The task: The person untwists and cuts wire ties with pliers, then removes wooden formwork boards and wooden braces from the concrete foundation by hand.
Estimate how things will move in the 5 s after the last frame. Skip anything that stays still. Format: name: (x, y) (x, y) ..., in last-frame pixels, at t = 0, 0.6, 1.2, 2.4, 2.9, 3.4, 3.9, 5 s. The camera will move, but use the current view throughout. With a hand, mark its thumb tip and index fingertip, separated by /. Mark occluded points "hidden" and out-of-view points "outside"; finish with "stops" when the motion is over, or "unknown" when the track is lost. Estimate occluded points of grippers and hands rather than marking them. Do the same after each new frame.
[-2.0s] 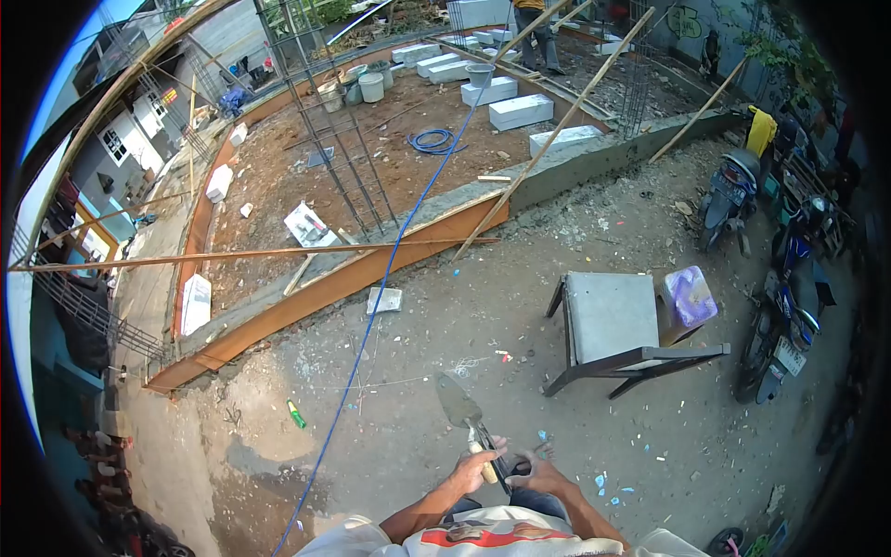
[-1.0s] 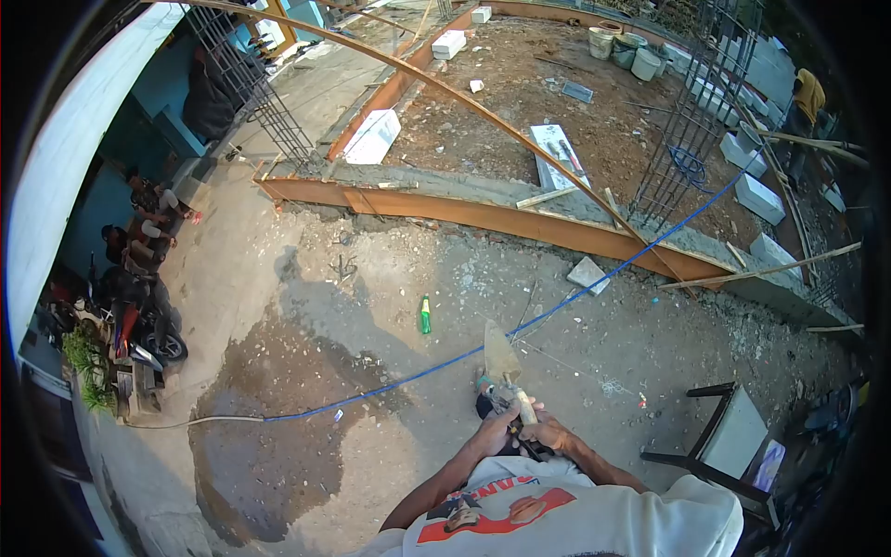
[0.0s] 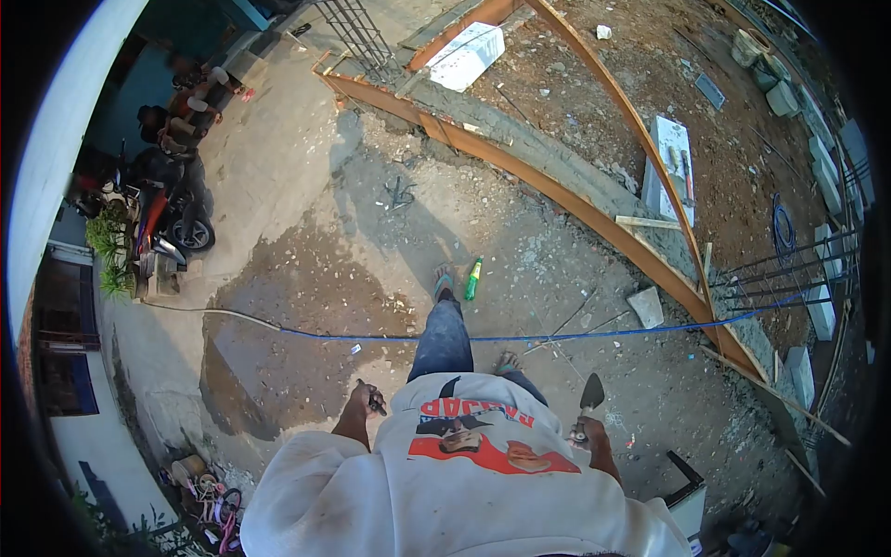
trowel with pale wooden handle: (590, 400) (528, 327) (520, 299) (548, 263) stops
black pliers with yellow bands: (372, 398) (381, 219) (437, 213) (530, 231) (513, 231) (496, 185) stops
left hand: (375, 384)/(371, 388) (386, 225)/(379, 233) (439, 218)/(431, 223) (527, 200)/(528, 197) (506, 153)/(508, 155) (495, 180)/(496, 182) stops
right hand: (577, 416)/(574, 422) (511, 315)/(507, 329) (511, 285)/(509, 292) (531, 226)/(528, 223) (509, 232)/(509, 237) (495, 188)/(489, 184) (489, 181)/(486, 177) (487, 192)/(488, 187)

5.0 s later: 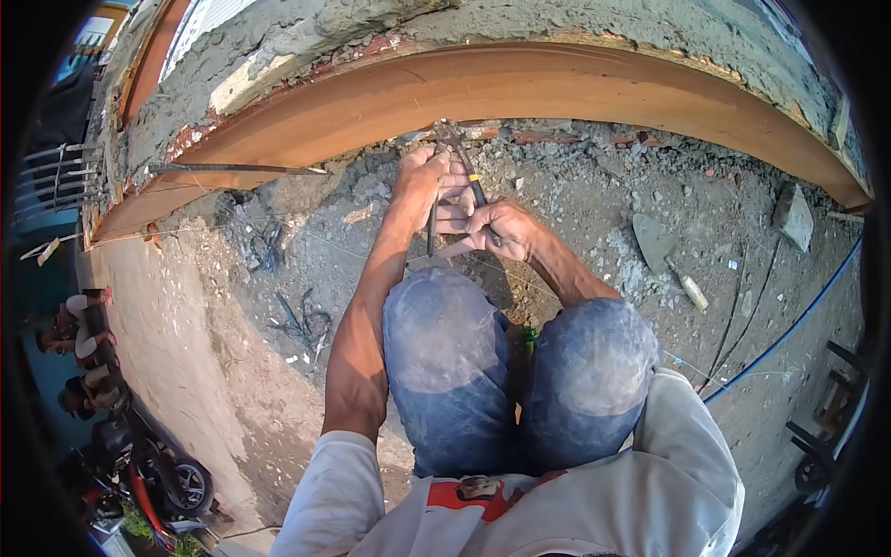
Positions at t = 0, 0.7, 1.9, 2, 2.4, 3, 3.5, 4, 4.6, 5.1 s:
black pliers with yellow bands: (457, 178) (454, 179) (470, 222) (468, 216) (471, 192) (455, 185) (451, 183) (452, 181) (448, 172) (447, 176)
left hand: (447, 154)/(451, 158) (444, 154)/(452, 155) (468, 167)/(473, 174) (464, 166)/(480, 165) (456, 173)/(468, 177) (446, 164)/(451, 169) (440, 160)/(448, 165) (420, 122)/(414, 139) (415, 119)/(415, 127) (473, 160)/(471, 173)
right hand: (466, 228)/(458, 209) (457, 222)/(457, 206) (475, 260)/(466, 244) (479, 258)/(455, 243) (482, 230)/(443, 220) (468, 221)/(430, 209) (465, 219)/(424, 204) (443, 190)/(446, 201) (447, 198)/(446, 208) (434, 202)/(433, 211)

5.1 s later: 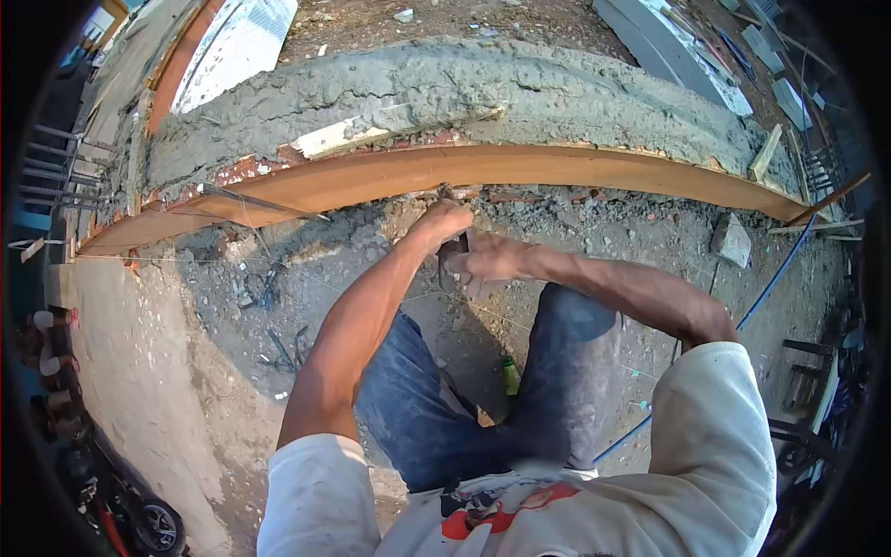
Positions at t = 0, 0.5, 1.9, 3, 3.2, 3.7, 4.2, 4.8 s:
black pliers with yellow bands: (454, 230) (451, 238) (437, 255) (594, 278) (606, 278) (584, 265) (604, 282) (600, 282)
long orange-brown formwork board: (543, 166) (543, 166) (543, 166) (543, 166) (543, 166) (543, 166) (543, 166) (618, 170)
metal nail: hidden hidden hidden (687, 178) (694, 157) (705, 118) stops
left hand: (469, 217)/(465, 228) (480, 221)/(479, 224) (476, 265)/(473, 271) (656, 306)/(646, 316) (662, 298)/(654, 294) (627, 279)/(617, 280) (640, 293)/(615, 288) (528, 190)/(540, 197)
right hand: (454, 248)/(450, 255) (636, 117)/(652, 92) (637, 116)/(649, 98) (726, 209)/(706, 218) (737, 133)/(732, 146) (642, 305)/(631, 288) (620, 322)/(618, 307) (651, 246)/(646, 235)

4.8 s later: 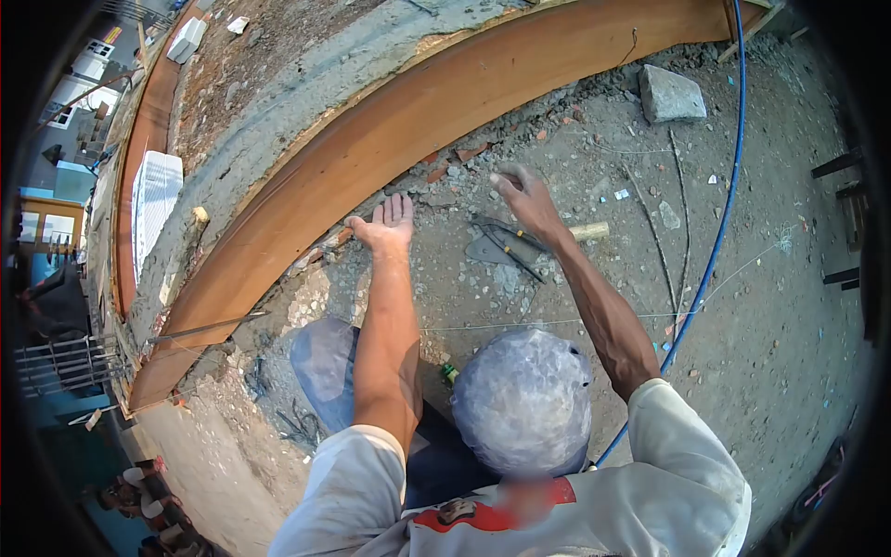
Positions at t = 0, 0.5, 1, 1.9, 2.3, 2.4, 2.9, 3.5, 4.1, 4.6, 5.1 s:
black pliers with yellow bands: (511, 241) (511, 241) (511, 241) (511, 241) (501, 239) (496, 233) (594, 380) outside hidden hidden (795, 141)
long orange-brown formwork board: (404, 132) (407, 135) (402, 139) (430, 120) (500, 101) stops
left hand: (346, 213)/(385, 203) (331, 209)/(372, 194) (335, 212)/(364, 185) (351, 221)/(379, 203) (418, 227)/(436, 220) (422, 225)/(440, 218) (420, 404)/(418, 404) unknown
right hand: (501, 177)/(506, 166) (523, 98)/(500, 114) (536, 100)/(496, 112) (506, 159)/(513, 158) (517, 253)/(519, 239) (519, 256)/(519, 235) (609, 409)/(624, 406) unknown

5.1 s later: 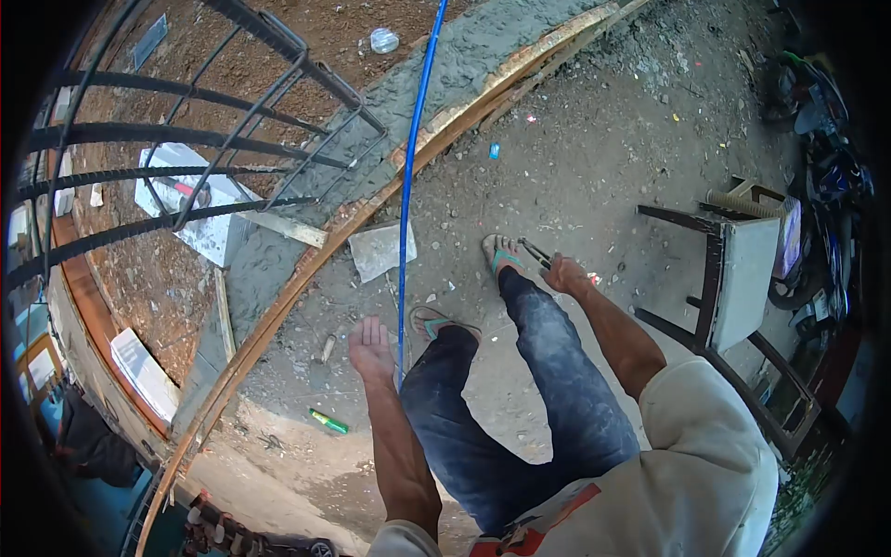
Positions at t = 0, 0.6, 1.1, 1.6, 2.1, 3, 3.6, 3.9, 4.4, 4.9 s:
black pliers with yellow bands: (539, 256) (509, 216) (485, 188) (485, 188) (493, 194) (429, 228) (420, 212) (416, 206) stops
long orange-brown formwork board: (271, 329) (303, 242) (305, 247) (314, 244) (326, 260) stops
left hand: (348, 332)/(360, 321) (328, 237)/(337, 221) (329, 244)/(341, 221) (328, 250)/(344, 225) (338, 255)/(338, 243) (427, 216)/(438, 209) (409, 206)/(414, 195) (406, 203)/(412, 194) (402, 198)/(409, 197) (401, 193)/(407, 187)
right hand: (541, 270)/(557, 264) (468, 130)/(455, 132) (475, 114)/(453, 117) (475, 113)/(450, 115) (489, 196)/(494, 181) (443, 237)/(432, 231) (428, 218)/(414, 218) (427, 215)/(411, 214) (425, 213)/(410, 206) (431, 222)/(425, 213)

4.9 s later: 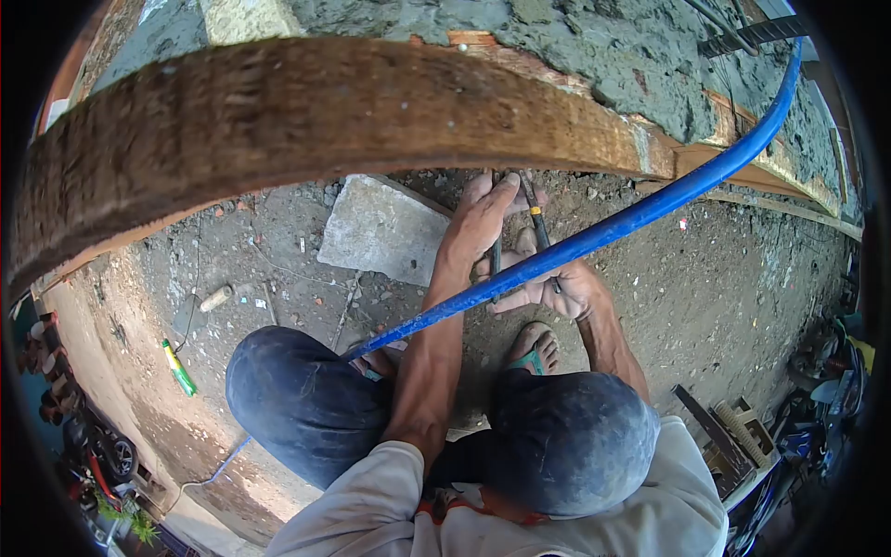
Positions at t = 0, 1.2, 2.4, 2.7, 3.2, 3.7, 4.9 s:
left hand: (517, 174)/(529, 174) (513, 176)/(518, 182) (522, 166)/(527, 176) (514, 163)/(523, 173) (515, 161)/(523, 172) stops
right hand: (530, 269)/(522, 241) (542, 250)/(531, 239) (524, 231)/(491, 236) (530, 235)/(493, 240) (539, 239)/(481, 251) (507, 250)/(490, 254) (514, 254)/(503, 258)

